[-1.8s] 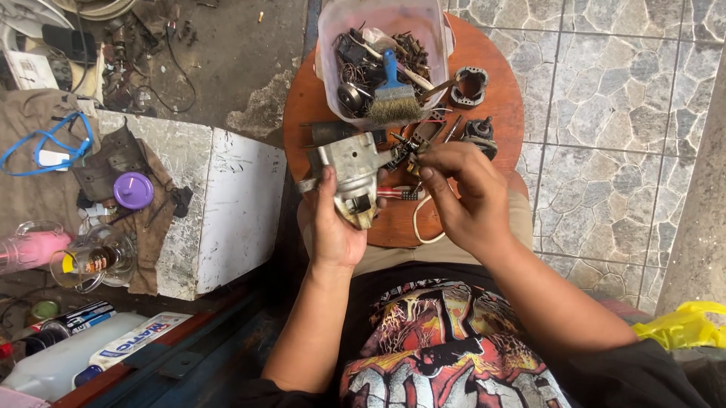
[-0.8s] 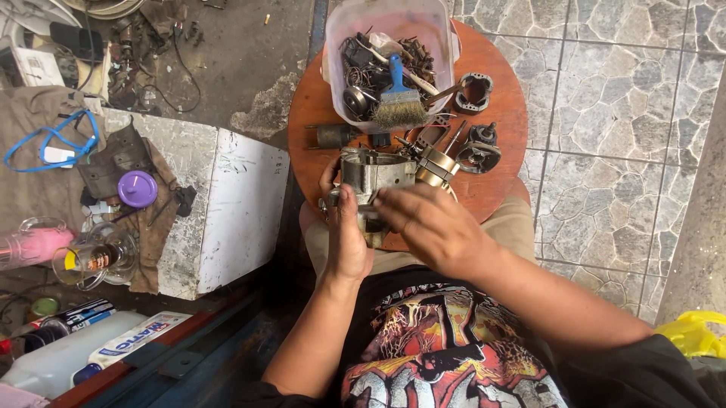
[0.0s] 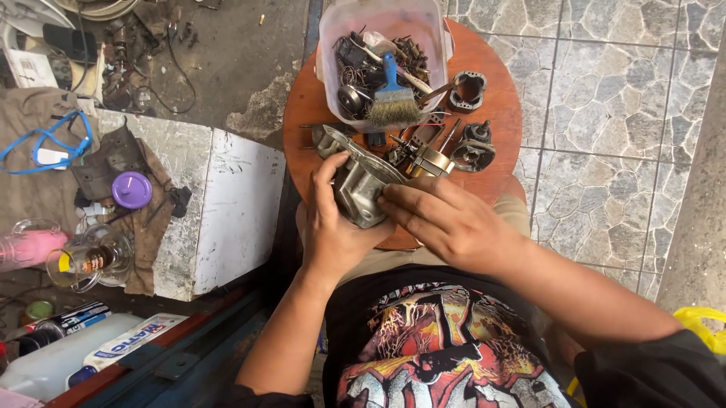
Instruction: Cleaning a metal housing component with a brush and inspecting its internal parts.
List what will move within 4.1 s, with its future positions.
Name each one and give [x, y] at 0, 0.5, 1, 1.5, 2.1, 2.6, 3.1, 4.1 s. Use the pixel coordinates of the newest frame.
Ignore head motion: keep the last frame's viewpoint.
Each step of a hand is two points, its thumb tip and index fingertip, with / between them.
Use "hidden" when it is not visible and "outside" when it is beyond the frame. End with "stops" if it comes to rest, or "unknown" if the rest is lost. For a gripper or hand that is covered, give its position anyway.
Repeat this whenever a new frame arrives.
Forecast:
cast silver gearbox housing: [360, 181] [338, 166] [359, 157] [364, 161] [355, 169] [355, 169] [345, 198] [365, 188]
round slotted metal motor end cover: hidden hidden hidden hidden [340, 209] [316, 202] [306, 202] [329, 172]
small dark piece of sandpaper: [382, 197] [478, 135] [472, 172] [461, 187] [454, 180] [421, 182] [396, 199] hidden
left hand: [399, 212]/[347, 157] [378, 195]/[320, 142] [374, 188]/[347, 148] [374, 191]/[355, 166] [326, 185]/[302, 177] [334, 219]/[308, 182] [328, 210]/[295, 182] [344, 188]/[318, 156]
right hand: [398, 216]/[386, 207] [488, 140]/[488, 125] [482, 173]/[482, 165] [472, 188]/[469, 181] [461, 181]/[458, 173] [428, 186]/[424, 174] [401, 197]/[394, 190] [397, 206]/[379, 196]

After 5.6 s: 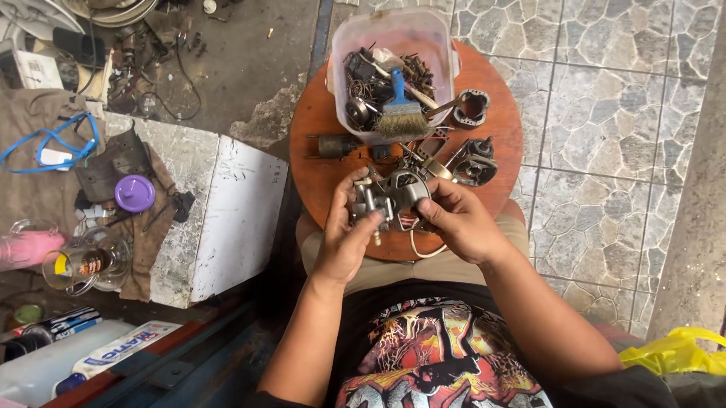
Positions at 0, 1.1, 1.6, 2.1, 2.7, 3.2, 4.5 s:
round slotted metal motor end cover: [388, 198] [430, 179] [435, 181] [428, 185] [381, 200] [388, 211] [402, 237]
small dark piece of sandpaper: hidden hidden hidden hidden [431, 184] [416, 197] [412, 212]
left hand: [382, 214]/[363, 171] [346, 192]/[356, 177] [382, 167]/[367, 151] [362, 159]/[362, 146] [384, 205]/[364, 195] [410, 223]/[381, 220] [419, 266]/[377, 237]
right hand: [417, 199]/[412, 197] [460, 177]/[447, 177] [477, 178]/[457, 173] [470, 178]/[451, 171] [428, 195]/[436, 177] [428, 205]/[418, 189] [420, 245]/[416, 200]

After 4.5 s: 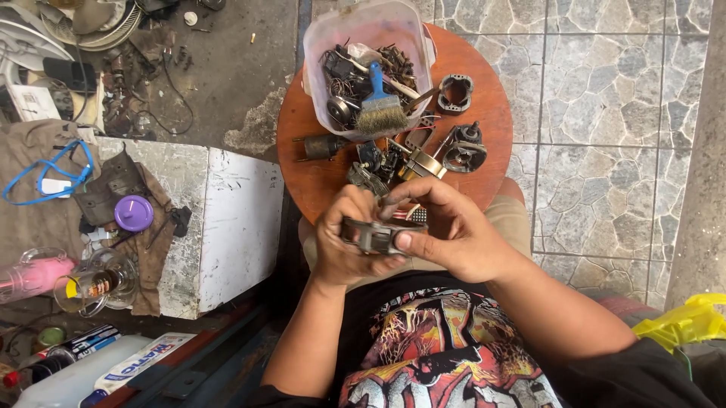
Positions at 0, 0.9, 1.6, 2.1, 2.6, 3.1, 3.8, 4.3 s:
round slotted metal motor end cover: [379, 236] [372, 225] [368, 215] [363, 215] stops
small dark piece of sandpaper: [387, 210] [377, 193] [373, 185] [373, 183] [372, 185] [374, 185] [374, 187] [382, 194]
left hand: [402, 262]/[359, 236] [389, 250]/[349, 223] [388, 242]/[350, 216] [386, 242]/[347, 216] [378, 238]/[340, 215] [380, 240]/[340, 217] [384, 241]/[342, 220] [368, 230]/[334, 216]
right hand: [397, 242]/[390, 196] [384, 231]/[376, 177] [377, 220]/[369, 167] [373, 219]/[367, 168] [368, 215]/[363, 169] [367, 216]/[361, 169] [367, 219]/[363, 172] [376, 211]/[382, 190]

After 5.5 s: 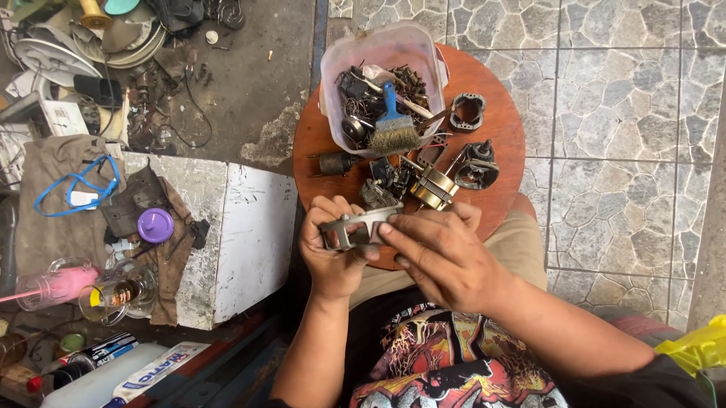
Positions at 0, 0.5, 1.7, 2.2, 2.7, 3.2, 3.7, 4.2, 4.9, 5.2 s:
left hand: [378, 253]/[340, 238] [387, 262]/[346, 244] [394, 248]/[353, 238] [390, 256]/[350, 242] [381, 253]/[342, 237] [383, 263]/[341, 241] [387, 266]/[344, 244] [384, 264]/[343, 243] [379, 261]/[336, 244] [373, 270]/[330, 245]
right hand: [406, 261]/[385, 234] [406, 253]/[392, 226] [414, 219]/[403, 213] [408, 241]/[387, 231] [407, 258]/[383, 242] [408, 253]/[386, 241] [405, 247]/[389, 234] [394, 256]/[375, 244] [394, 262]/[371, 251] [405, 265]/[383, 246]

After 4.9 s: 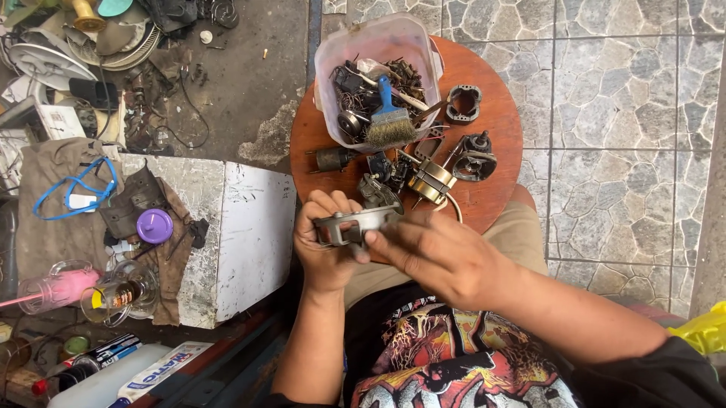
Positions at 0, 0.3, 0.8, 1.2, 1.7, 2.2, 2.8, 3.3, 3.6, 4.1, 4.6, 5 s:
round slotted metal motor end cover: [357, 226] [353, 228] [361, 233] [355, 230] [356, 230] [357, 231] [356, 230] [362, 223] [373, 217] [368, 220] [377, 223] [374, 221]
small dark piece of sandpaper: hidden hidden hidden hidden hidden hidden hidden [385, 200] [397, 193] [417, 181] [400, 190] [398, 194]
left hand: [379, 252]/[335, 236] [373, 261]/[329, 238] [386, 265]/[344, 243] [376, 263]/[335, 241] [376, 263]/[337, 240] [378, 249]/[338, 240] [373, 265]/[337, 239] [348, 254]/[332, 227] [382, 239]/[354, 188] [395, 231]/[374, 212] [402, 232]/[375, 211] [396, 231]/[369, 208]
right hand: [393, 252]/[370, 241] [405, 254]/[382, 236] [395, 241]/[383, 229] [397, 248]/[380, 235] [399, 244]/[380, 227] [382, 252]/[367, 242] [401, 242]/[383, 228] [406, 201]/[391, 197] [399, 214]/[398, 200] [427, 189]/[420, 171] [409, 191]/[400, 188] [409, 195]/[398, 195]

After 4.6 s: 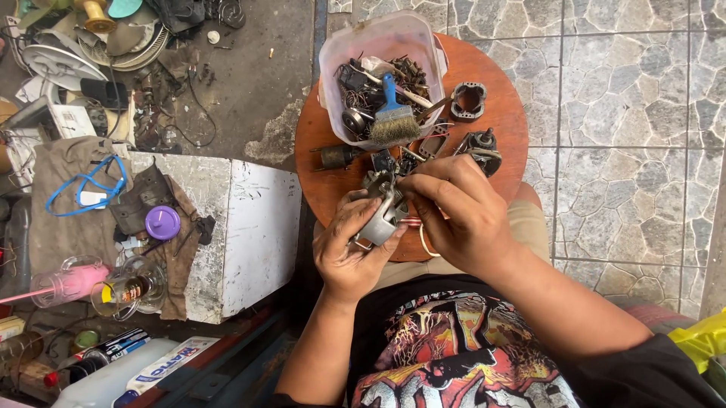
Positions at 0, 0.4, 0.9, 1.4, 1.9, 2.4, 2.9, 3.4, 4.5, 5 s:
small dark piece of sandpaper: [400, 186] [399, 190] [404, 194] [396, 210] [399, 201] [402, 191] [408, 181] [397, 191] [397, 194] hidden
left hand: [403, 228]/[377, 207] [398, 227]/[370, 205] [404, 234]/[374, 208] [403, 230]/[376, 205] [405, 221]/[378, 199] [405, 227]/[379, 204] [391, 225]/[357, 206] [411, 230]/[379, 201] stops
right hand: [410, 186]/[401, 184] [410, 191]/[398, 191] [409, 191]/[404, 193] [413, 204]/[402, 202] [404, 210]/[393, 208] [419, 189]/[408, 193] [421, 184]/[414, 178] [410, 195]/[398, 193] [411, 199]/[402, 195] [399, 229]/[384, 222]

